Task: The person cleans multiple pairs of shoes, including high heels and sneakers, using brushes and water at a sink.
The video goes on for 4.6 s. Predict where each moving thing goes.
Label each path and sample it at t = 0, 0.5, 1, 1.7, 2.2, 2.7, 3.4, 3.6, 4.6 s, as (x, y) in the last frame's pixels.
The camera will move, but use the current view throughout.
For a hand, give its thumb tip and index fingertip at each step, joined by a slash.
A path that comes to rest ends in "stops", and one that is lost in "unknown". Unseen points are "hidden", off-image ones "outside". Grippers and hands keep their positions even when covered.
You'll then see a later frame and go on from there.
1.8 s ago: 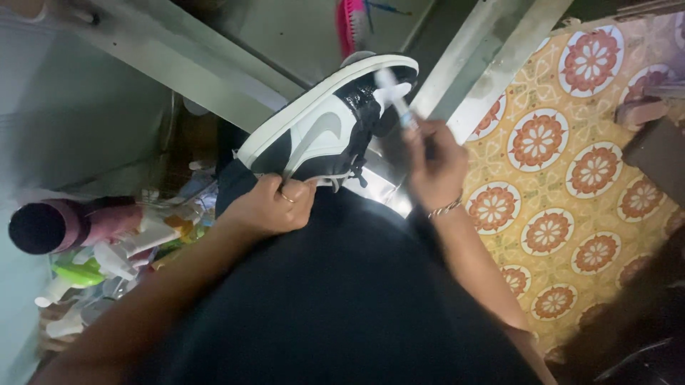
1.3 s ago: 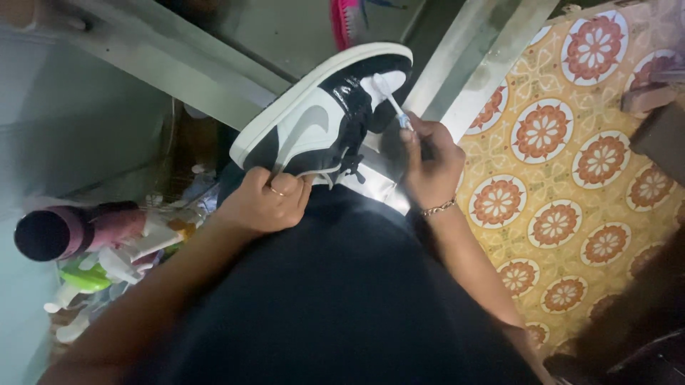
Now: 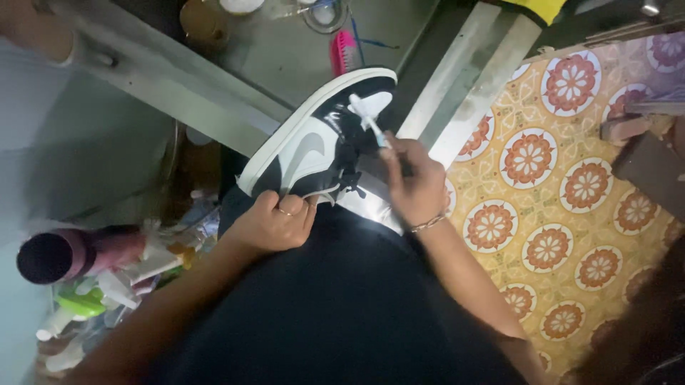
black and white sneaker: (318, 137) (347, 82) (555, 24) (552, 0) stops
white and blue toothbrush: (372, 124) (424, 144) (630, 25) (620, 128) outside outside stops
left hand: (310, 204)/(299, 200) (354, 173)/(356, 153) (368, 39)/(369, 10) outside (306, 10)/(303, 6) outside outside outside outside
right hand: (395, 146)/(400, 145) (407, 154)/(401, 156) (556, 79)/(559, 62) (528, 61)/(515, 50) (358, 4)/outside outside outside outside outside

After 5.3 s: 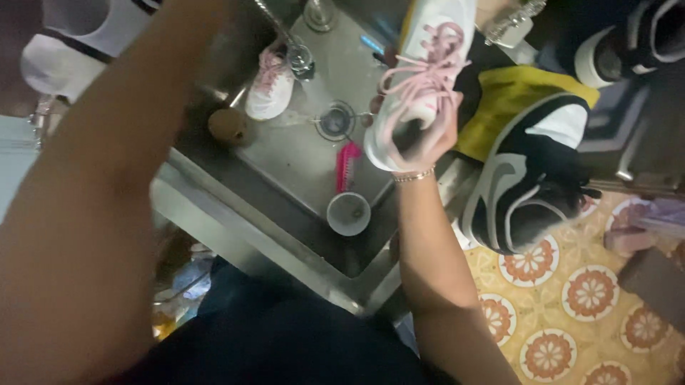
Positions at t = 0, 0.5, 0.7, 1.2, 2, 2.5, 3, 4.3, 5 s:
white sneaker with pink laces: (422, 80) (411, 96) (393, 109) (353, 233) (288, 264) (243, 211) (238, 208) (228, 209) (232, 223)
black scrub brush: (415, 81) (415, 81) (415, 81) (415, 81) (415, 81) (415, 81) (415, 81) (355, 123) (345, 184)
pink scrub brush: (347, 167) (347, 167) (347, 167) (347, 167) (347, 167) (347, 167) (333, 167) (275, 148) (275, 148)
left hand: (275, 33)/(273, 18) (293, 156)/(292, 147) (326, 231)/(325, 216) (312, 301)/(299, 275) (234, 339)/(265, 289) (206, 242)/(227, 231) (212, 221)/(233, 206) (199, 224)/(222, 201) (225, 240)/(234, 223)
right hand: (393, 103)/(443, 92) (449, 109)/(400, 89) (431, 128)/(385, 107) (347, 253)/(338, 193) (290, 289)/(272, 234) (339, 169)/(349, 148) (330, 171)/(337, 143) (373, 131)/(384, 118) (346, 225)/(349, 218)

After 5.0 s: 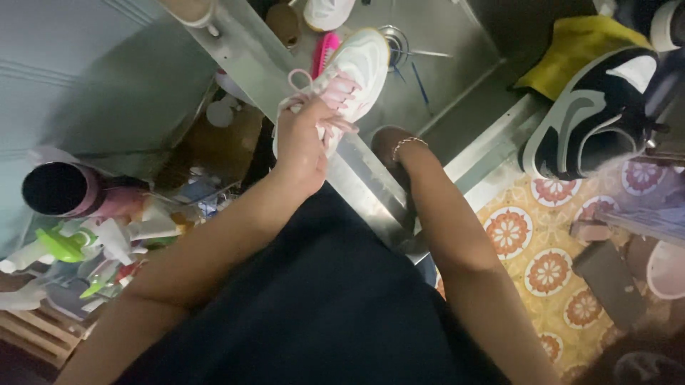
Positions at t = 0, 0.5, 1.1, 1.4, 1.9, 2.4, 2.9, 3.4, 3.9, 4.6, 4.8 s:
white sneaker with pink laces: (337, 91) (341, 101) (413, 145) (409, 148) (404, 153) (415, 148) (402, 152) (411, 157) (413, 154) (412, 161) (408, 163)
black scrub brush: (421, 94) (416, 145) (435, 172) (434, 166) (472, 155) (429, 181) (446, 158) (488, 148) (430, 181) (455, 173) (462, 167)
left hand: (329, 106)/(336, 93) (313, 136)/(333, 101) (393, 170)/(395, 162) (388, 172)/(392, 165) (381, 172)/(389, 167) (381, 170)/(391, 160) (368, 168)/(376, 171) (378, 169)/(395, 158) (373, 169)/(387, 159) (376, 173)/(390, 168) (383, 189)/(396, 177)
right hand: (386, 153)/(388, 149) (429, 162)/(427, 145) (431, 190)/(440, 176) (433, 185)/(443, 170) (454, 182)/(458, 171) (432, 199)/(436, 188) (450, 181)/(455, 168) (464, 174)/(470, 164) (429, 201)/(437, 188) (444, 193)/(453, 180) (462, 191)/(463, 177)

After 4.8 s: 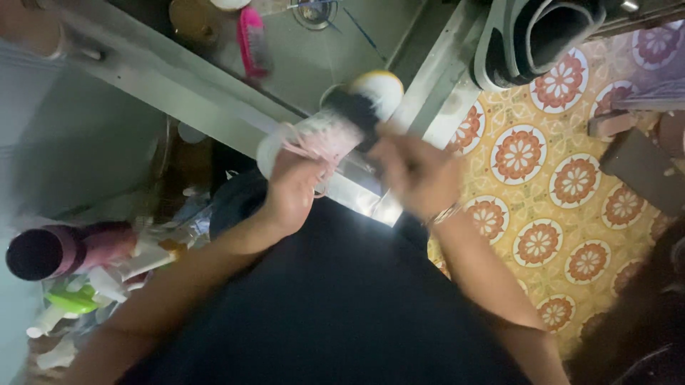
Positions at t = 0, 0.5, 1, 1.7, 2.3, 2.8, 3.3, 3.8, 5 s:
white sneaker with pink laces: (332, 126) (320, 133) (326, 130) (323, 131) (312, 137) (315, 139) (316, 139) (307, 126) (343, 128)
black scrub brush: (359, 115) (399, 113) (327, 161) (317, 141) (294, 134) (307, 141) (316, 123) (259, 148) outside
left hand: (315, 162)/(325, 145) (338, 186)/(335, 176) (335, 198)/(332, 174) (339, 196)/(331, 175) (341, 195)/(335, 168) (340, 196)/(338, 163) (342, 194)/(335, 166) (348, 191)/(345, 165) (351, 185)/(350, 160)
right hand: (394, 138)/(392, 121) (398, 140)/(401, 129) (357, 177)/(359, 158) (343, 154)/(338, 131) (332, 142)/(316, 122) (339, 151)/(328, 128) (339, 135)/(328, 116) (306, 159)/(289, 132) outside

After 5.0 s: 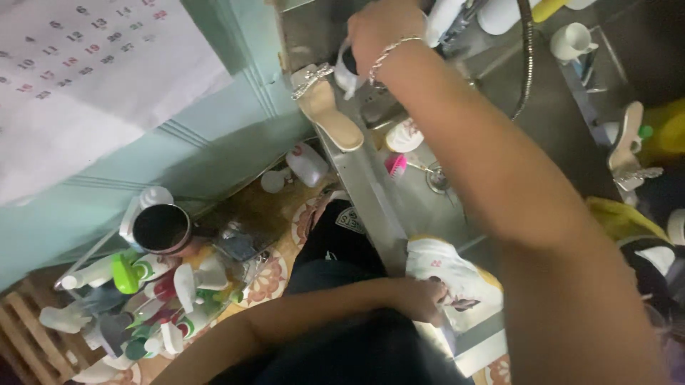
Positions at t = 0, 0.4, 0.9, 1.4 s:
white sneaker with pink laces: (452, 278) (452, 267) (448, 264) (440, 266)
black scrub brush: (351, 59) (466, 85) (500, 308) (483, 286)
left hand: (442, 327)/(438, 302) (438, 319)/(434, 292) (432, 313)/(426, 291) (429, 316)/(432, 289)
right hand: (366, 47)/(371, 41) (495, 101)/(486, 103) (506, 326)/(518, 309) (490, 310)/(499, 294)

